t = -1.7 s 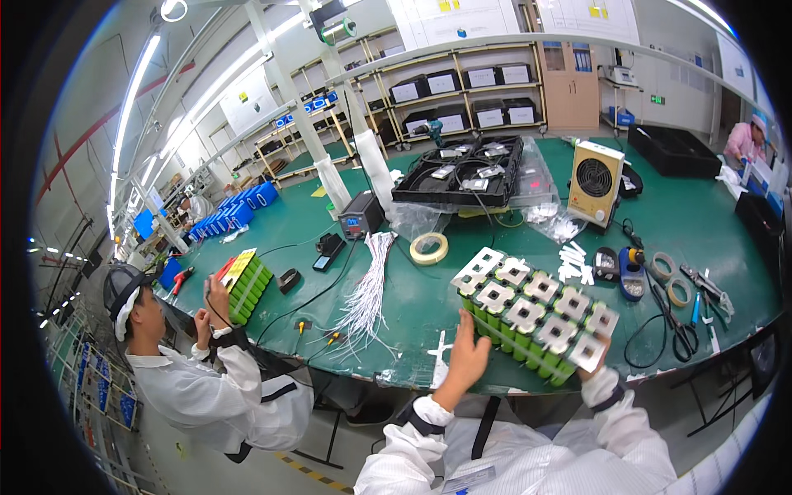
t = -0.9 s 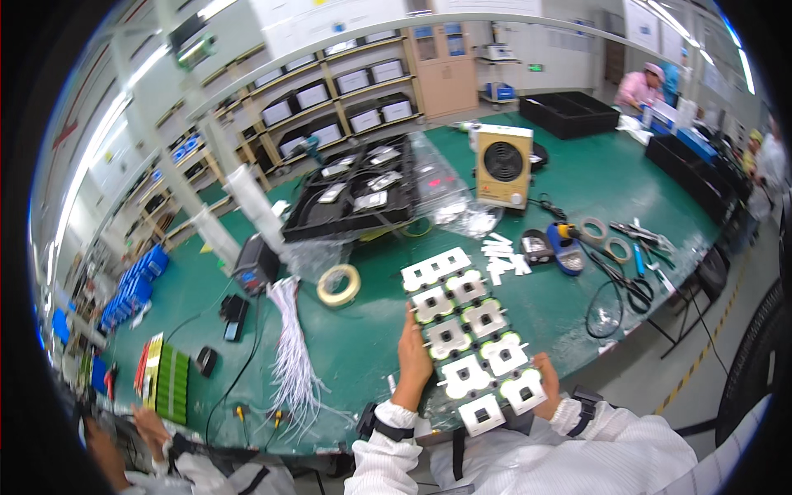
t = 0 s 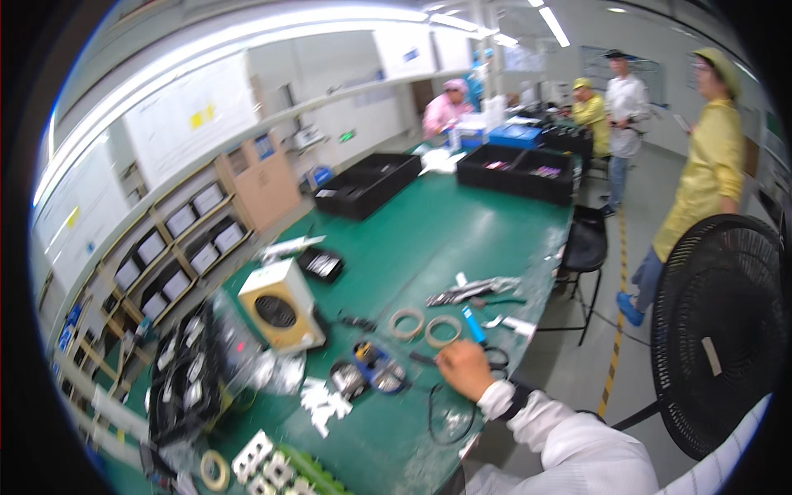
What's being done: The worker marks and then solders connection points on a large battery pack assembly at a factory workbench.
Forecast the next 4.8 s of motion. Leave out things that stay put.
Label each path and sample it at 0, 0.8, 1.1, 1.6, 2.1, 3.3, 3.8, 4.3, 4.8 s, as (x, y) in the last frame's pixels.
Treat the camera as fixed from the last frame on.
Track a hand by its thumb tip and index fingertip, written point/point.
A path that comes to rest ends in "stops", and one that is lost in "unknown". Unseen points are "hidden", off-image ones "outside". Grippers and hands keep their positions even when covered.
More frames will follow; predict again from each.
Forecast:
black marker pen: (433, 363) (435, 354) (432, 350) (439, 335) (448, 316) hidden outside outside outside
black marker cap: (418, 358) (419, 350) (414, 345) (418, 325) (423, 296) hidden hidden hidden hidden
left hand: outside outside outside/(257, 494) outside outside outside outside outside outside/(243, 494)
right hand: (439, 361)/(443, 358) (441, 360)/(444, 354) (445, 358)/(442, 353) (447, 342)/(447, 339) (456, 329)/(452, 324) outside outside outside outside

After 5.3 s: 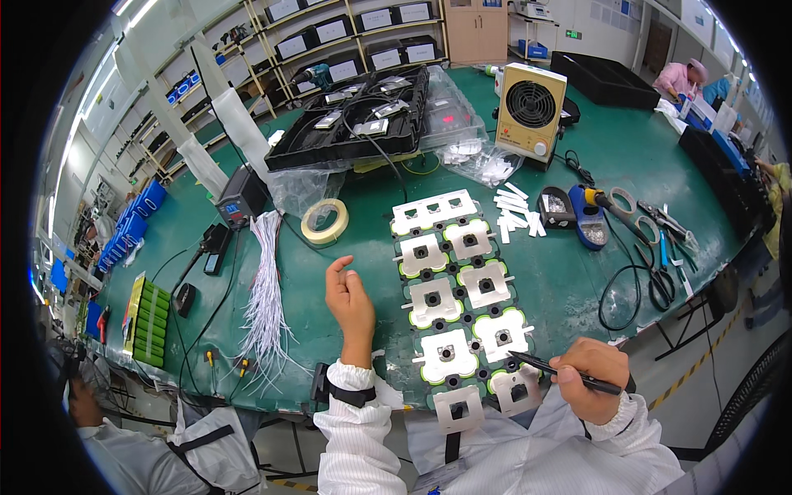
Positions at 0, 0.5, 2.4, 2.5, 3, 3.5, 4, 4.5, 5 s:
black marker pen: (566, 372) (564, 374) (524, 270) (524, 269) (527, 267) (488, 222) (482, 225) (495, 227) (486, 258)
left hand: (350, 272)/(351, 259) (351, 271)/(353, 259) (356, 269)/(359, 259) (356, 269)/(359, 260) (356, 269)/(360, 260) (359, 268)/(365, 260) stops
right hand: (559, 372)/(557, 365) (559, 372)/(559, 371) (524, 273)/(517, 260) (524, 272)/(517, 260) (527, 269)/(521, 261) (489, 227)/(485, 218) (483, 228)/(478, 222) (494, 231)/(488, 224) (487, 264)/(481, 253)

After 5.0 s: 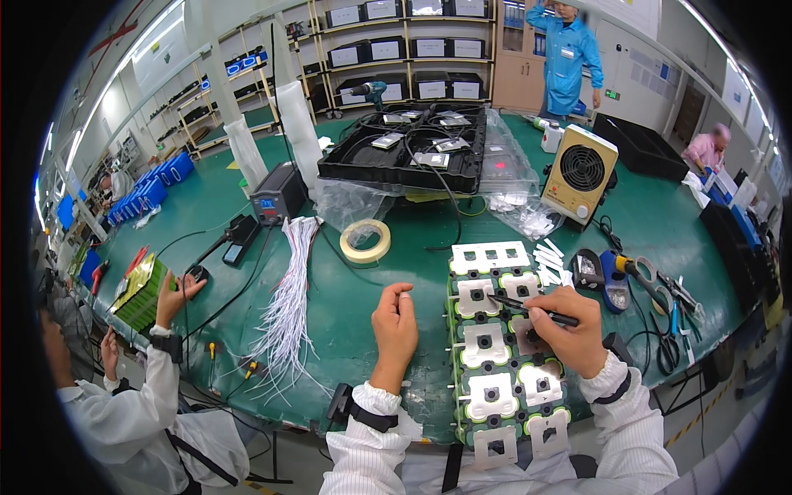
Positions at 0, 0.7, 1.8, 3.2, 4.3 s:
black marker pen: (535, 309) (554, 348) (560, 407) (557, 458) (560, 475)
right hand: (535, 314)/(530, 303) (553, 351)/(550, 341) (563, 413)/(560, 404) (556, 469)/(556, 462) (560, 481)/(561, 475)

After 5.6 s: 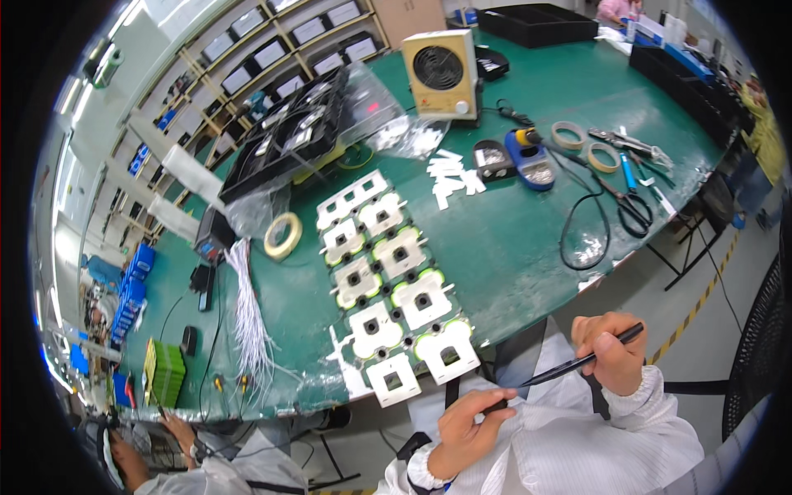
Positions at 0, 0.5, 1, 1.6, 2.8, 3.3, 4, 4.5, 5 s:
green-cell battery pack with metal plates: (389, 282) (389, 282) (389, 282) (389, 282) (395, 275) (392, 275) (445, 250) (455, 279) (439, 298)
black marker pen: (582, 360) (547, 379) (551, 330) (551, 279) hidden hidden hidden hidden hidden
black marker cap: (495, 407) (503, 404) (518, 338) (527, 265) hidden hidden hidden hidden hidden
left hand: (505, 407)/(495, 391) (519, 410)/(493, 378) (517, 429)/(497, 411) (499, 426)/(484, 411) (441, 358)/(383, 321) (429, 349)/(374, 316) (525, 332)/(504, 309) (480, 358)/(494, 317) (443, 364)/(460, 322)
right hand: (599, 337)/(582, 354) (549, 365)/(544, 377) (506, 391)/(505, 410) (545, 289)/(541, 284) (406, 191)/(394, 205) (416, 193)/(404, 212) (377, 146)/(407, 142) (410, 209)/(433, 194) (385, 247)/(394, 233)

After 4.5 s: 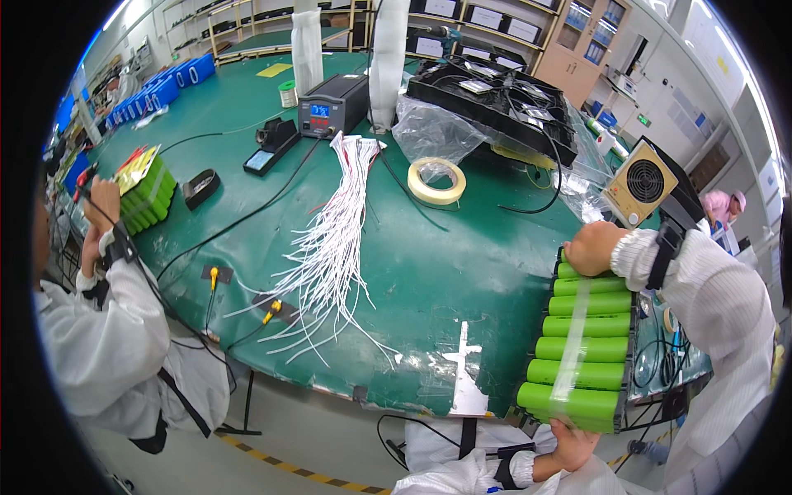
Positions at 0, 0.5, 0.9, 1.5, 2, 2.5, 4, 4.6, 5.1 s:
green-cell battery pack with metal plates: (579, 344) (558, 352) (572, 325) (550, 312) (567, 319) (594, 322) stops
black marker pen: hidden hidden (632, 360) (632, 360) (632, 360) (630, 382) (640, 374) (628, 374) (632, 376)
black marker cap: hidden hidden (635, 342) (635, 342) (635, 342) (620, 366) (473, 265) stops
left hand: (545, 414)/(577, 388) (525, 408)/(570, 381) (551, 485)/(571, 459) (496, 391)/(471, 349) (519, 396)/(487, 369) (587, 454)/(601, 446) (491, 246)/(484, 239) stops
right hand: (569, 262)/(585, 263) (509, 269)/(519, 262) (563, 162)/(554, 157) (520, 423)/(560, 360) (586, 396)/(597, 361) (631, 397)/(638, 391) (634, 381)/(637, 369) (622, 378)/(624, 369) (628, 377)/(628, 368)

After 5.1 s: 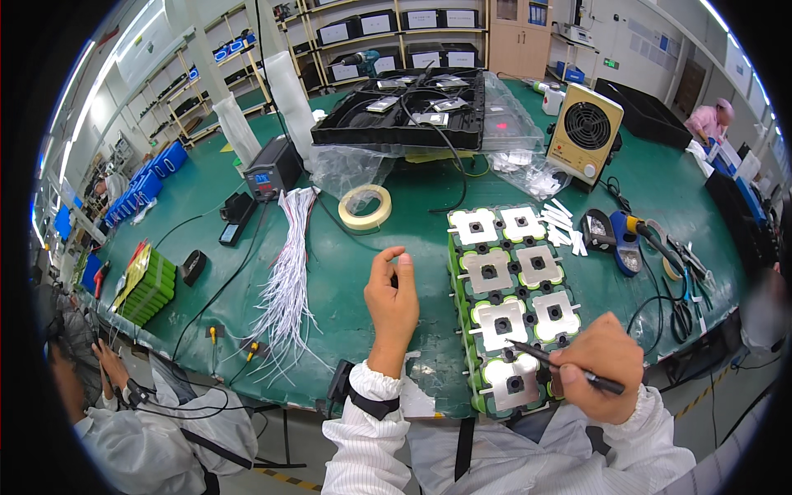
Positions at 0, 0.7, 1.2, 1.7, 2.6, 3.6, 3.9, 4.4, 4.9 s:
black marker pen: (566, 366) (547, 301) (546, 249) (539, 239) (574, 240) (610, 316) (607, 344) (611, 351) (624, 395)
right hand: (565, 367)/(559, 357) (542, 303)/(537, 295) (544, 255)/(537, 248) (534, 240)/(528, 234) (573, 237)/(566, 236) (607, 310)/(601, 305) (606, 346)/(601, 340) (613, 352)/(607, 347) (623, 398)/(619, 392)

